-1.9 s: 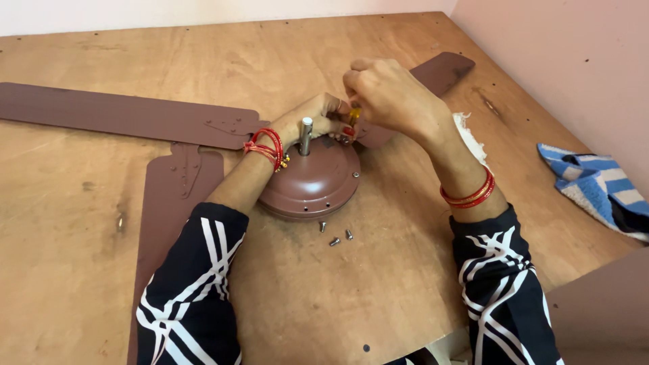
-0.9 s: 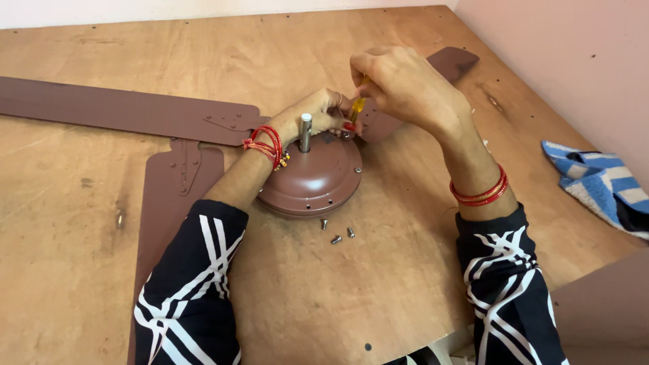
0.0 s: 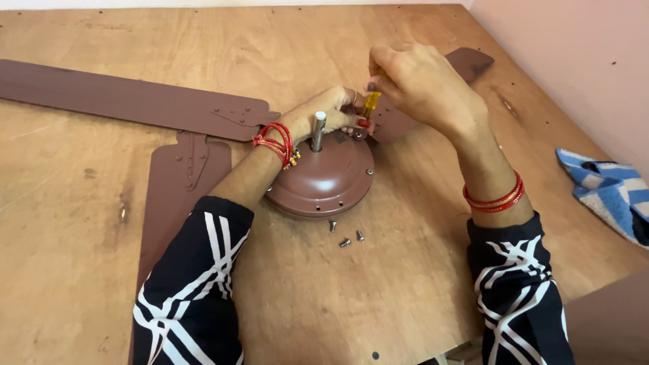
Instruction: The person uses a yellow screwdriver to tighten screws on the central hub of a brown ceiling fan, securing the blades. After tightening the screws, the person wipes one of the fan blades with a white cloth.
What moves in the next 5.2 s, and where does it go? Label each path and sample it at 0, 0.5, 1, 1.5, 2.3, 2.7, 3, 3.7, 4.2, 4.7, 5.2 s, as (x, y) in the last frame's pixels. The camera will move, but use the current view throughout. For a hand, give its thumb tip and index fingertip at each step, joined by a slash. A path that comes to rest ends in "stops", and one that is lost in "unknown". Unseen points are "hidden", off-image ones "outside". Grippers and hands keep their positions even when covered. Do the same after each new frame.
yellow screwdriver: (371, 100) (370, 99) (373, 95) (373, 96) (371, 88) (372, 94) (372, 90) (375, 93) (378, 95) (382, 89) (382, 88)
right hand: (370, 81)/(382, 73) (375, 100)/(371, 84) (373, 79)/(381, 65) (391, 77)/(379, 70) (376, 80)/(378, 55) (382, 72)/(379, 66) (380, 73)/(372, 58) (392, 74)/(383, 63) (374, 74)/(391, 60) (392, 83)/(387, 59) (393, 80)/(391, 67)

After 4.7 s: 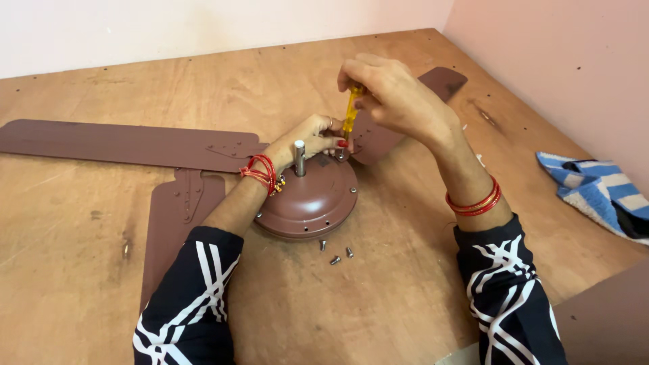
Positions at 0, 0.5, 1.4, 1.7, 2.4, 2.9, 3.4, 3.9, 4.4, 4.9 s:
right hand: (359, 106)/(351, 87) (361, 103)/(356, 93) (347, 96)/(354, 81) (357, 95)/(352, 89) (352, 98)/(352, 87) (343, 99)/(352, 81) (361, 95)/(347, 86) (345, 97)/(357, 83) (365, 97)/(351, 92) (347, 95)/(353, 82)

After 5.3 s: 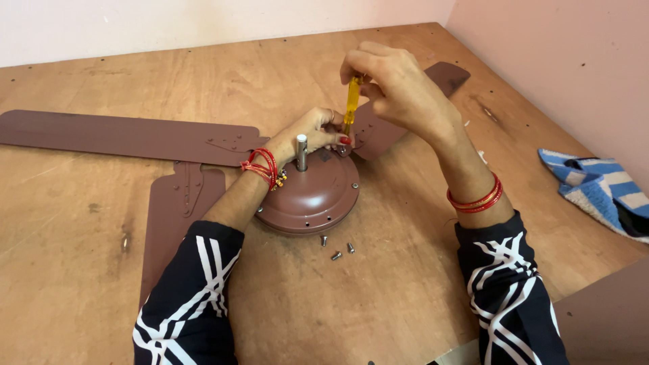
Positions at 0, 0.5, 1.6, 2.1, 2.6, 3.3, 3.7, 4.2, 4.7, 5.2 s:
left hand: (349, 141)/(352, 138) (350, 143)/(352, 139) (350, 142)/(352, 136) (349, 143)/(352, 139) (352, 143)/(352, 138) (348, 120)/(349, 104) (349, 116)/(350, 107) (349, 118)/(349, 112) (349, 119)/(351, 111) (347, 137)/(354, 124)
right hand: (363, 86)/(353, 77) (355, 88)/(356, 76) (348, 94)/(355, 74) (359, 95)/(349, 83) (352, 90)/(355, 81) (345, 98)/(343, 83) (356, 95)/(349, 85) (346, 92)/(353, 77) (358, 91)/(347, 78) (357, 97)/(349, 85)

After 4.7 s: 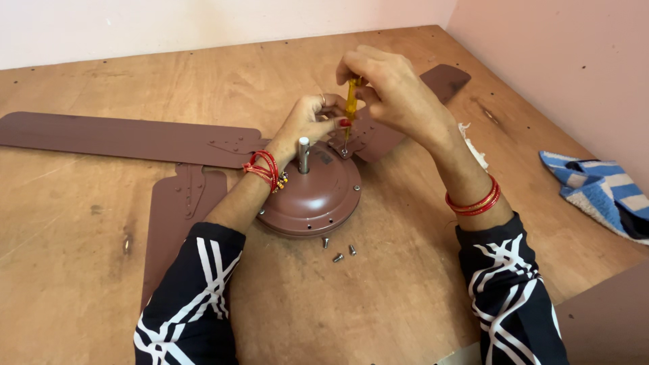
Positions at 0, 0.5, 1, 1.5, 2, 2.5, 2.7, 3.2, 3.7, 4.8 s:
left hand: (350, 120)/(352, 112) (347, 138)/(355, 125) (337, 147)/(351, 144) (325, 147)/(349, 144) (317, 146)/(347, 146) (341, 150)/(347, 146) (337, 149)/(345, 144) (340, 150)/(344, 143) stops
right hand: (359, 92)/(348, 79) (358, 98)/(350, 86) (354, 98)/(349, 79) (354, 102)/(345, 97) (361, 105)/(347, 88) (360, 106)/(343, 88) (358, 104)/(343, 84) (354, 103)/(343, 81) (359, 100)/(349, 91) (351, 98)/(346, 82)

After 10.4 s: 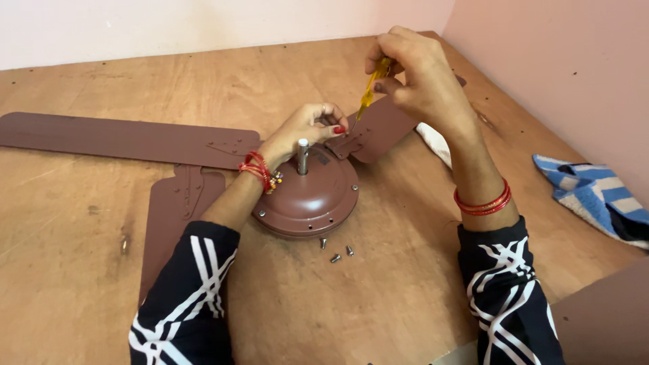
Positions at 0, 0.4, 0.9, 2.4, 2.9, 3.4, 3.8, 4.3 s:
yellow screwdriver: (370, 91) (372, 89) (371, 91) hidden (410, 124) (407, 150) (430, 161) (429, 169)
small silver screw: (346, 134) (335, 123) hidden (351, 262) stops
brown fan blade: (388, 124) (388, 124) (388, 124) (388, 124) (400, 103) (397, 108) (398, 115) (398, 116)
left hand: (341, 131)/(342, 129) (325, 120)/(329, 117) (339, 259)/(351, 244) (322, 148)/(330, 138) (319, 144)/(326, 133) (308, 134)/(324, 123) (302, 136)/(321, 129) (306, 137)/(320, 137)
right hand: (374, 85)/(374, 67) (377, 83)/(375, 66) (377, 85)/(376, 68) (370, 107)/(349, 101) (370, 163)/(353, 137) (360, 142)/(359, 128) (380, 163)/(370, 144) (382, 168)/(369, 146)

